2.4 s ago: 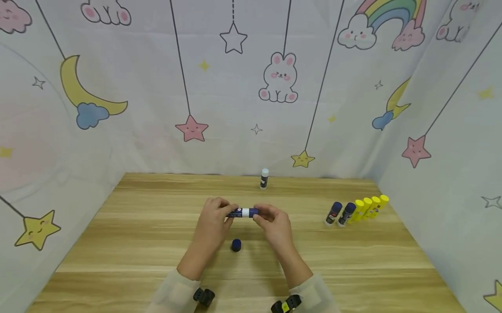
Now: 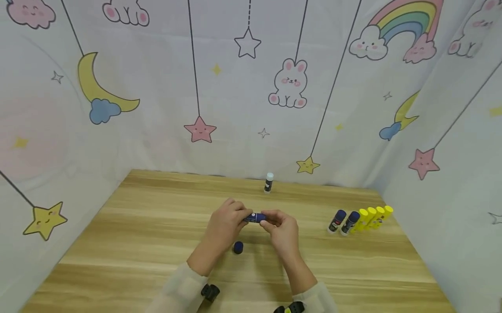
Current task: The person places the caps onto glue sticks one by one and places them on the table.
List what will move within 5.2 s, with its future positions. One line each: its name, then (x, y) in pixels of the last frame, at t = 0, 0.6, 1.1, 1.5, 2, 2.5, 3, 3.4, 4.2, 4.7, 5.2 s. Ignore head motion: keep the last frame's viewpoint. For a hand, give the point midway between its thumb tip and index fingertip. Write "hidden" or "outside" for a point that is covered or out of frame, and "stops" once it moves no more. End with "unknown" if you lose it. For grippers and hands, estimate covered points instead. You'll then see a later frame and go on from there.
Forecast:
dark blue glue stick: (249, 217) (250, 219) (251, 218) (255, 216) (265, 212) (293, 219) (312, 225) (319, 225) stops
dark blue glue stick cap: (261, 217) (261, 219) (262, 218) (266, 216) (281, 213) (306, 213) (320, 216) (324, 216) (325, 217) (326, 217) (329, 215)
left hand: (247, 216) (248, 217) (249, 217) (251, 214) (249, 211) (246, 196) (249, 187) (251, 186) (261, 182) (264, 181) (266, 183)
right hand: (256, 215) (257, 216) (258, 215) (261, 212) (277, 209) (298, 210) (311, 213) (316, 213) (321, 214) (318, 213) (304, 221)

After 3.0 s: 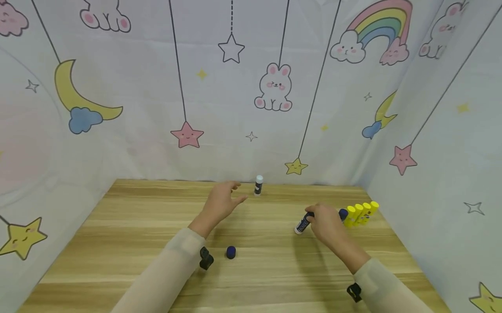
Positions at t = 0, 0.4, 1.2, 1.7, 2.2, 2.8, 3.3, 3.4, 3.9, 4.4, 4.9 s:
dark blue glue stick: (303, 225) (310, 225) (312, 226) stops
dark blue glue stick: (258, 186) (258, 186) (258, 186) (258, 185) (258, 185) (257, 188) (253, 190) (250, 188) (238, 192) (227, 205) (222, 214)
left hand: (239, 190) (242, 190) (251, 185) (254, 184) (256, 186) (256, 187) (252, 188) (249, 188) (237, 191) (226, 205) (221, 213)
right hand: (301, 213) (306, 212) (311, 213) (308, 213) (294, 221) (279, 223) (270, 227) (267, 229) (257, 230) (250, 232) (244, 232)

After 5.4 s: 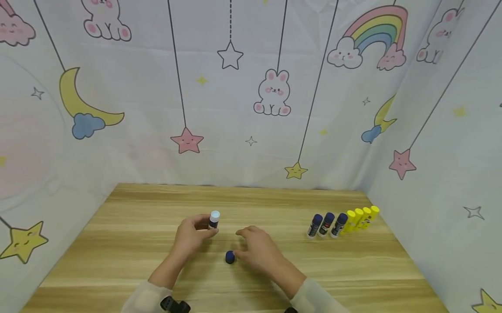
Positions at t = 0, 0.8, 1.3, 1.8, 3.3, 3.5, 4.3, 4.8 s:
dark blue glue stick: (213, 223) (214, 224) (215, 225) (217, 226) (226, 227) (228, 228) (229, 229) (232, 230)
dark blue glue stick cap: (230, 256) (230, 256) (230, 255) (236, 247) (249, 227) (248, 227) stops
left hand: (214, 222) (213, 225) (214, 225) (216, 227) (223, 226) (224, 227) (226, 228) (228, 229)
right hand: (232, 240) (223, 254) (224, 255) (230, 243) (246, 223) (244, 225) (241, 226) (241, 227)

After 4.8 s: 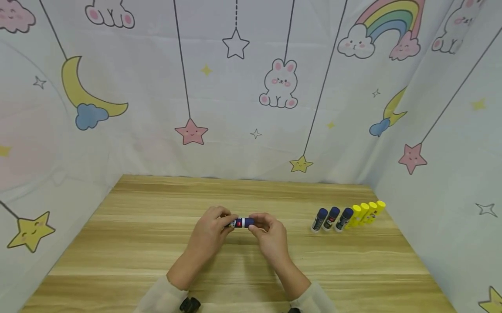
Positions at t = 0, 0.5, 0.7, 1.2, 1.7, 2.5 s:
dark blue glue stick: (236, 223) (237, 222) (239, 221) (243, 224) (247, 224) (260, 224)
dark blue glue stick cap: (249, 223) (250, 222) (250, 221) (253, 223) (257, 222) (274, 218)
right hand: (245, 220) (245, 220) (246, 219) (248, 221) (251, 220) (268, 215)

